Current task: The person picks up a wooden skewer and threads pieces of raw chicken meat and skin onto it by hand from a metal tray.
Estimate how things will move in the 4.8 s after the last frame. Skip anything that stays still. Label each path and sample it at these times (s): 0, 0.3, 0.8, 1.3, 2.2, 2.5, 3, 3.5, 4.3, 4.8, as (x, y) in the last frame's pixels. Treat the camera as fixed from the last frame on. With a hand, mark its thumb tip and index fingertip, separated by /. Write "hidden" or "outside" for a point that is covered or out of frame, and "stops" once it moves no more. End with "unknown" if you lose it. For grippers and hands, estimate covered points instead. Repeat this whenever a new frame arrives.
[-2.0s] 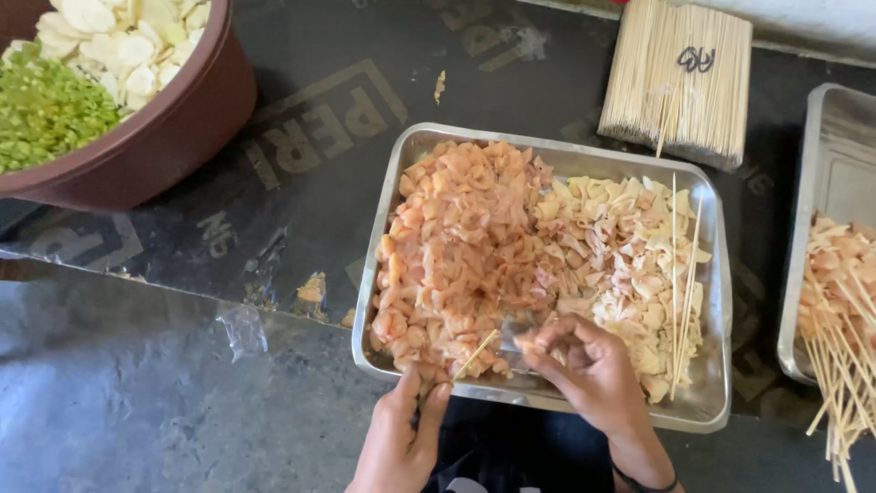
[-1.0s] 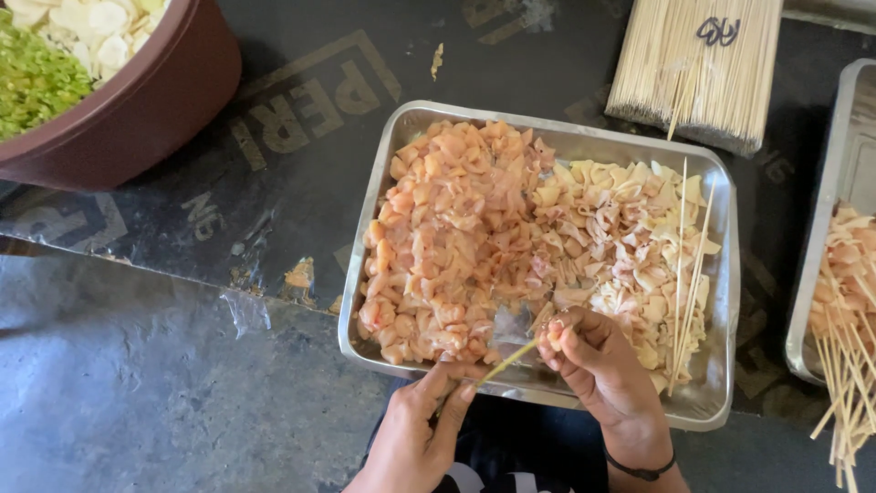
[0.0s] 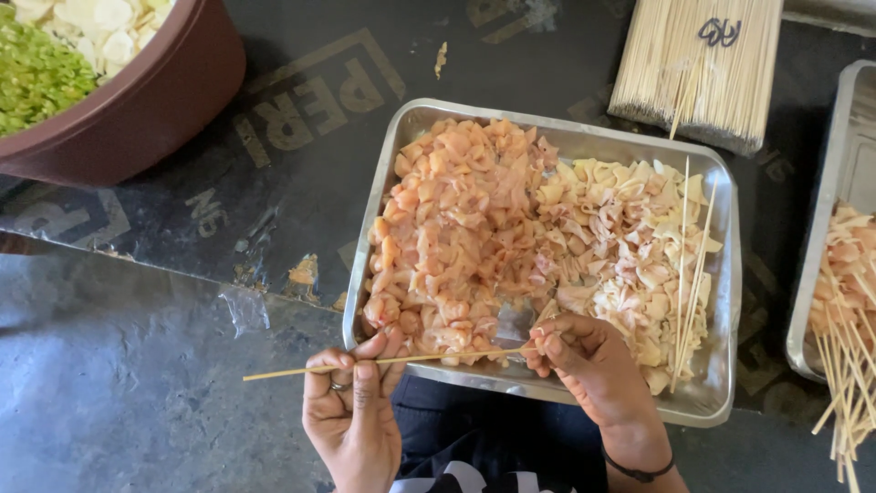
wooden skewer: (386, 362) (392, 365) (418, 382) (511, 404) (518, 387) (521, 387) (525, 384) (529, 394) (519, 383) (520, 380)
pink raw chicken meat piece: (539, 337) (541, 338) (552, 321) (583, 305) (587, 309) (584, 312) (580, 309) (578, 326) (539, 347) (535, 350)
left hand: (362, 364)/(352, 358) (369, 370)/(359, 366) (390, 390)/(379, 390) (462, 421)/(481, 409) (488, 430)/(501, 444) (489, 432)/(504, 445) (494, 428)/(508, 448) (500, 440)/(509, 459) (496, 430)/(509, 452) (495, 426)/(509, 444)
right hand: (557, 342)/(538, 336) (557, 339)/(541, 332) (566, 325)/(554, 320) (591, 310)/(585, 298) (606, 313)/(588, 304) (597, 315)/(586, 310) (617, 310)/(579, 300) (604, 310)/(580, 319) (556, 335)/(533, 347) (548, 347)/(532, 348)

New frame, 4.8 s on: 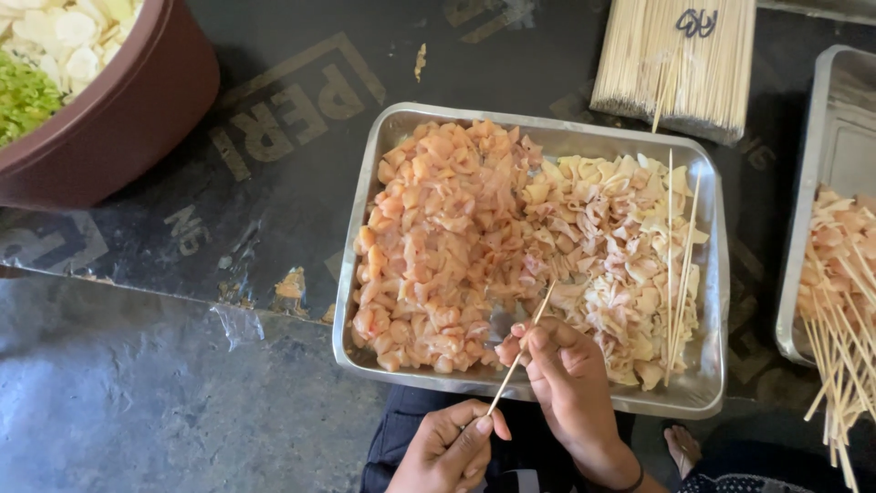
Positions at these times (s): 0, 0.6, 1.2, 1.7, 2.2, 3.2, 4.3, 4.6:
wooden skewer: (511, 374) (523, 375) (512, 364) (510, 367) (518, 373) (532, 393) (513, 383) (471, 355)
pink raw chicken meat piece: (524, 344) (538, 349) (533, 327) (532, 330) (541, 335) (559, 363) (541, 350) (494, 314)
narrow strip of chicken skin: hidden hidden (573, 312) (575, 312) (576, 335) (590, 333) (560, 309) (548, 300)
left hand: (488, 421)/(502, 438) (499, 422)/(513, 439) (491, 407)/(505, 424) (487, 409)/(504, 429) (494, 418)/(506, 437) (498, 434)/(509, 458) (486, 424)/(500, 450) (451, 397)/(469, 405)
right hand: (536, 340)/(521, 342) (549, 344)/(530, 342) (591, 299)/(592, 283) (561, 324)/(576, 306) (551, 345)/(546, 343) (593, 336)/(582, 328) (555, 354)/(544, 310) (564, 347)/(567, 323)

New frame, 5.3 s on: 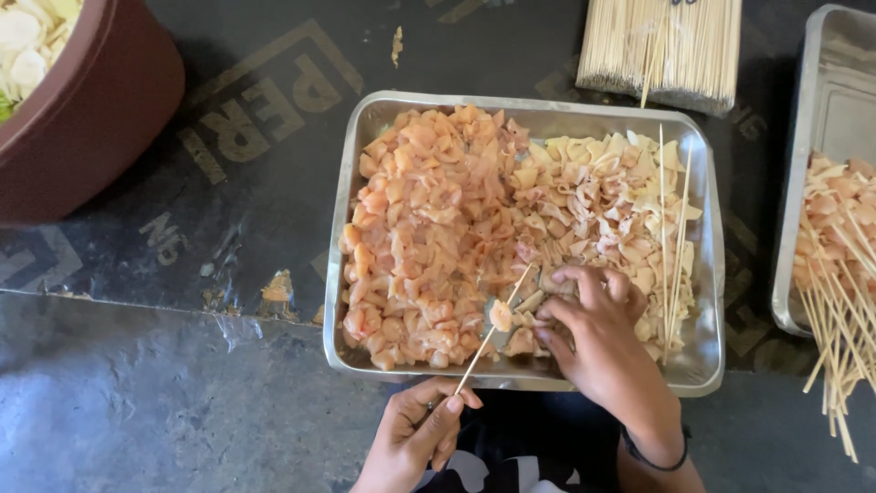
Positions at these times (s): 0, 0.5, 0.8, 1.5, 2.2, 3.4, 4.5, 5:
wooden skewer: (478, 355) (505, 384) (506, 388) (515, 385) (518, 384) (509, 381) (502, 373) (498, 372)
pink raw chicken meat piece: (501, 316) (538, 354) (540, 357) (547, 359) (549, 355) (540, 353) (531, 344) (527, 343)
pale folded chicken skin piece: (558, 318) (590, 300) (583, 300) (605, 297) (604, 300) (582, 307) (567, 306) (570, 305)
left hand: (456, 397)/(473, 406) (472, 419)/(485, 429) (475, 421)/(486, 435) (483, 421)/(492, 431) (487, 418)/(496, 427) (477, 417)/(485, 418) (467, 414)/(478, 404) (461, 413)/(473, 403)
right hand: (537, 338)/(545, 318) (614, 300)/(594, 289) (585, 318)/(592, 298) (605, 317)/(611, 268) (609, 312)/(593, 301) (601, 313)/(574, 310) (573, 310)/(580, 280) (568, 324)/(568, 290)

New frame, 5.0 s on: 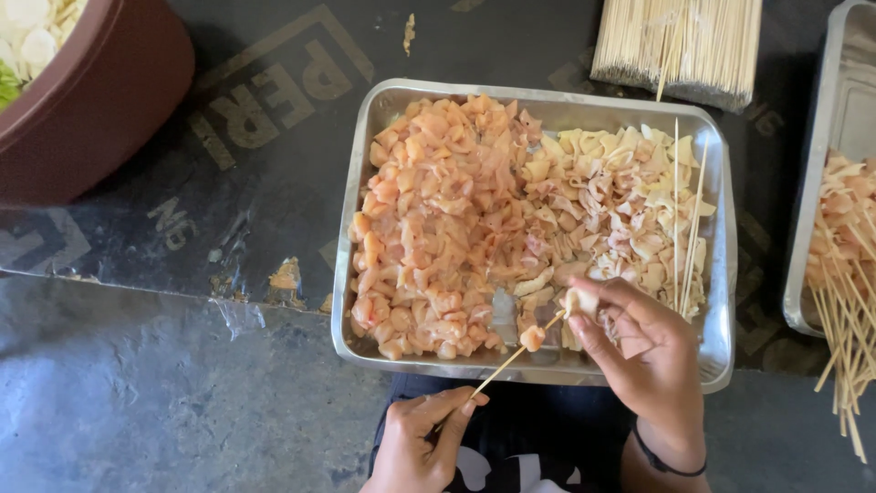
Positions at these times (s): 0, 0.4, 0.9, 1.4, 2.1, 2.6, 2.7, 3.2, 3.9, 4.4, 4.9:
pale folded chicken skin piece: (579, 301) (590, 303) (591, 307) (591, 306) (587, 310) (580, 310) (580, 307) (572, 316) (568, 319) (562, 317) (575, 303)
right hand: (576, 320)/(577, 286) (601, 299)/(600, 285) (598, 303)/(592, 289) (602, 299)/(597, 286) (597, 317)/(589, 300) (598, 316)/(583, 299) (588, 314)/(580, 295) (576, 320)/(569, 301) (591, 319)/(574, 306) (590, 322)/(575, 310) (591, 298)/(587, 294)

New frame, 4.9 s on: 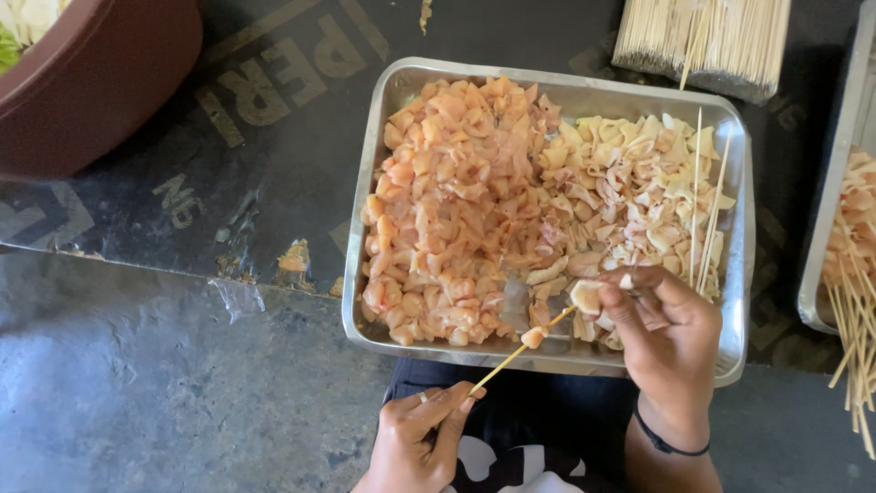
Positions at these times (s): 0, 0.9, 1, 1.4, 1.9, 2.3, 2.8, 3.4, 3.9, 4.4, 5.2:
wooden skewer: (501, 366) (507, 372) (508, 372) (508, 374) (510, 377) (509, 381) (507, 375) (504, 372) (497, 366) (501, 374) (507, 384)
pink raw chicken meat piece: (534, 337) (540, 345) (542, 345) (541, 349) (543, 352) (544, 358) (540, 351) (537, 346) (528, 336) (535, 346) (541, 361)
pale folded chicken skin piece: (589, 296) (607, 298) (605, 299) (607, 302) (606, 304) (598, 308) (591, 310) (590, 307) (569, 301) (577, 311) (585, 329)
right hand: (605, 291)/(601, 287) (608, 305)/(608, 279) (606, 307)/(606, 280) (616, 306)/(605, 280) (616, 306)/(603, 280) (607, 309)/(591, 288) (609, 307)/(596, 278) (606, 310)/(616, 279) (580, 309)/(587, 287) (595, 315)/(596, 292) (609, 319)/(585, 314)

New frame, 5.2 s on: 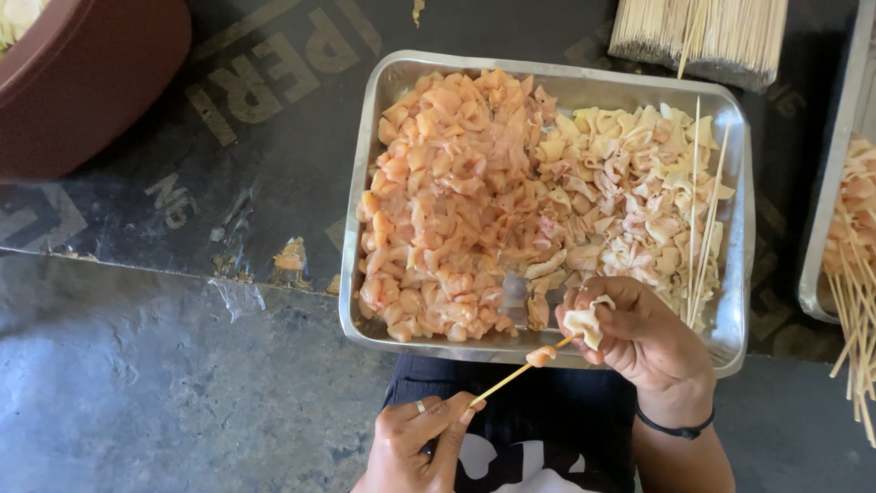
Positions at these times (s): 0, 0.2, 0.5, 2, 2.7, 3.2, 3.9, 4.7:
wooden skewer: (506, 379) (504, 378) (503, 375) (496, 371) (493, 366) (494, 366) (490, 358) (496, 349)
pink raw chicken meat piece: (541, 356) (538, 354) (537, 349) (529, 346) (524, 338) (524, 338) (520, 325) (521, 316)
pale folded chicken skin piece: (584, 323) (577, 319) (588, 313) (568, 321) (552, 308) (558, 309) (547, 296) (535, 301)
left hand: (465, 409)/(470, 395) (465, 408)/(470, 395) (463, 407)/(468, 392) (457, 405)/(463, 392) (455, 402)/(460, 389) (455, 401)/(461, 388) (458, 395)/(463, 383) (468, 387)/(479, 383)
right hand: (608, 313)/(584, 308) (604, 316)/(581, 302) (618, 314)/(596, 301) (582, 323)/(577, 301) (570, 319)/(572, 305) (580, 302)/(575, 293) (569, 286)/(557, 283) (553, 338)/(542, 321)

